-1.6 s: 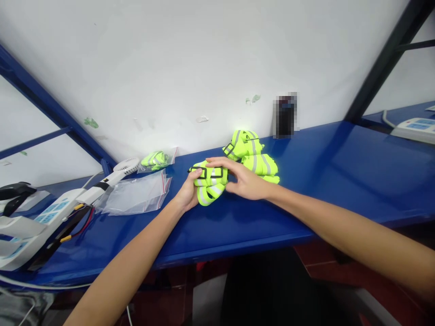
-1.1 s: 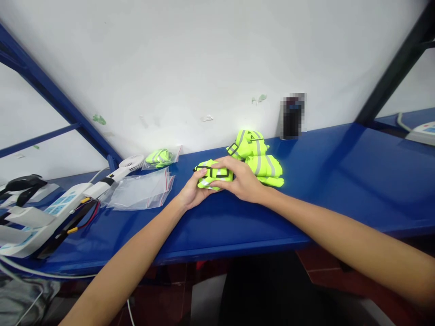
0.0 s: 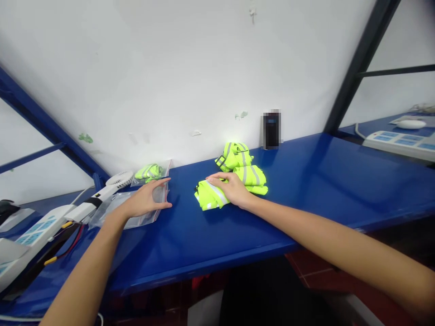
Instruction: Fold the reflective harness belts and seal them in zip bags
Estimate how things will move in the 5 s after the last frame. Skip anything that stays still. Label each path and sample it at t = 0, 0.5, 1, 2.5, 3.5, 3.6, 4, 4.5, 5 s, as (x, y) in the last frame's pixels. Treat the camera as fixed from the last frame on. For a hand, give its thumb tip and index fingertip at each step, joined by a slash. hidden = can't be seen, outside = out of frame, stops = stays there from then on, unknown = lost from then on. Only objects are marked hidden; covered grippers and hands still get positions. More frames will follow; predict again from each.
neon reflective harness belt: (211, 194) (211, 198) (202, 181) (208, 181) (207, 177) (206, 179) (201, 186) (200, 192) (201, 190)
clear zip bag: (136, 204) (149, 197) (154, 195) (173, 187) (170, 189) (170, 188) (171, 190) (178, 194) (177, 195)
left hand: (173, 204)/(171, 178) (181, 200)/(178, 176) (194, 206)/(187, 173) (204, 202)/(200, 176) (199, 195)/(195, 172) (200, 194)/(194, 171) (203, 198)/(195, 173) (206, 205)/(194, 173) (206, 206)/(193, 173)
right hand: (208, 180)/(205, 181) (207, 184)/(205, 186) (204, 168)/(203, 169) (209, 168)/(210, 169) (212, 165)/(212, 166) (211, 167)/(211, 169) (203, 174)/(205, 175) (199, 178)/(202, 177) (201, 179)/(203, 176)

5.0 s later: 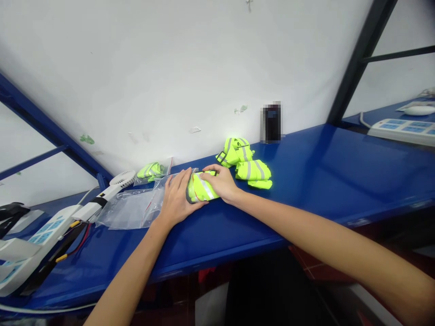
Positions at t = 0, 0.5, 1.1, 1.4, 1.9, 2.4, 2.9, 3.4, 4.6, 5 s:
clear zip bag: (175, 191) (176, 190) (176, 191) (175, 190) (178, 190) (178, 190) (183, 189) (183, 189) (190, 189) (195, 185)
left hand: (207, 202)/(193, 169) (210, 203)/(199, 173) (203, 199)/(198, 174) (207, 198)/(197, 173) (200, 195)/(200, 171) (209, 196)/(204, 173) (204, 196)/(201, 172) (205, 195)/(200, 172) (199, 195)/(197, 172) (196, 191)/(194, 172)

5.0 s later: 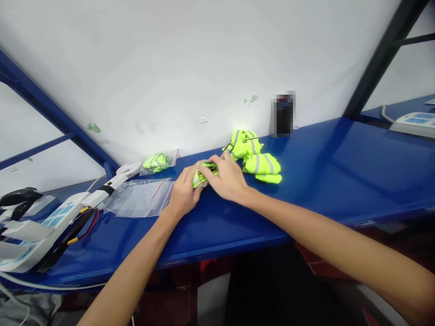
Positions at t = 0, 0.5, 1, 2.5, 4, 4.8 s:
neon reflective harness belt: (204, 175) (197, 179) (198, 190) (195, 174) hidden (209, 202)
clear zip bag: (201, 176) (195, 179) (197, 187) (193, 171) hidden (209, 199)
left hand: (201, 182)/(200, 163) (185, 172)/(190, 166) (187, 171)/(194, 177) (190, 171)/(192, 166) (186, 171)/(184, 161) (192, 183)/(193, 173)
right hand: (204, 164)/(208, 166) (200, 175)/(197, 167) (200, 172)/(204, 178) (206, 180)/(197, 179) unknown

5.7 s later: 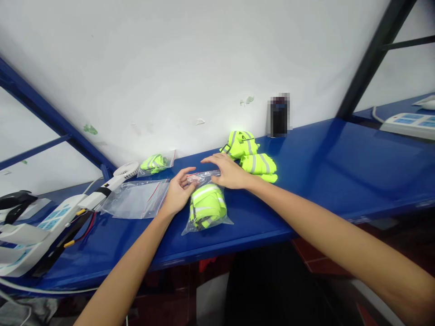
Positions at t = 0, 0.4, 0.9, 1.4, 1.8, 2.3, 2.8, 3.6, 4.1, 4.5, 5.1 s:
left hand: (200, 183)/(196, 170) (200, 189)/(203, 173) (198, 190)/(203, 173) (196, 180)/(197, 183) (199, 181)/(200, 183) (200, 181)/(201, 181) (200, 181)/(201, 182) stops
right hand: (213, 177)/(202, 163) (203, 173)/(209, 178) (203, 182)/(211, 186) (208, 183)/(210, 183) (208, 178)/(207, 180) (207, 179)/(206, 182) (206, 180)/(205, 182) stops

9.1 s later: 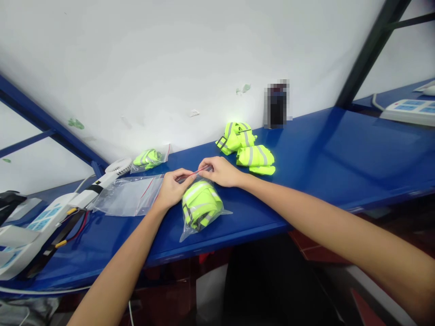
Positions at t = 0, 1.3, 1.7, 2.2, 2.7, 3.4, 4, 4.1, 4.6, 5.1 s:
neon reflective harness belt: (202, 205) hidden (162, 148) (162, 166) (174, 151) stops
clear zip bag: (203, 203) hidden (161, 139) (163, 164) (177, 151) stops
neon reflective harness belt: (256, 158) (256, 158) (256, 158) (256, 158) (256, 158) (256, 160) (210, 181) (210, 180) (214, 180) (217, 194)
clear zip bag: (130, 196) (130, 196) (130, 196) (127, 199) (114, 191) (126, 193) (155, 198) stops
left hand: (198, 177)/(196, 177) (101, 201)/(90, 219) (144, 174)/(148, 179) (149, 187)/(149, 186) (134, 177)/(135, 174) (150, 176)/(156, 171) (205, 159)/(208, 160) (205, 161)/(208, 161) (202, 167)/(197, 145) (199, 162)/(198, 159)

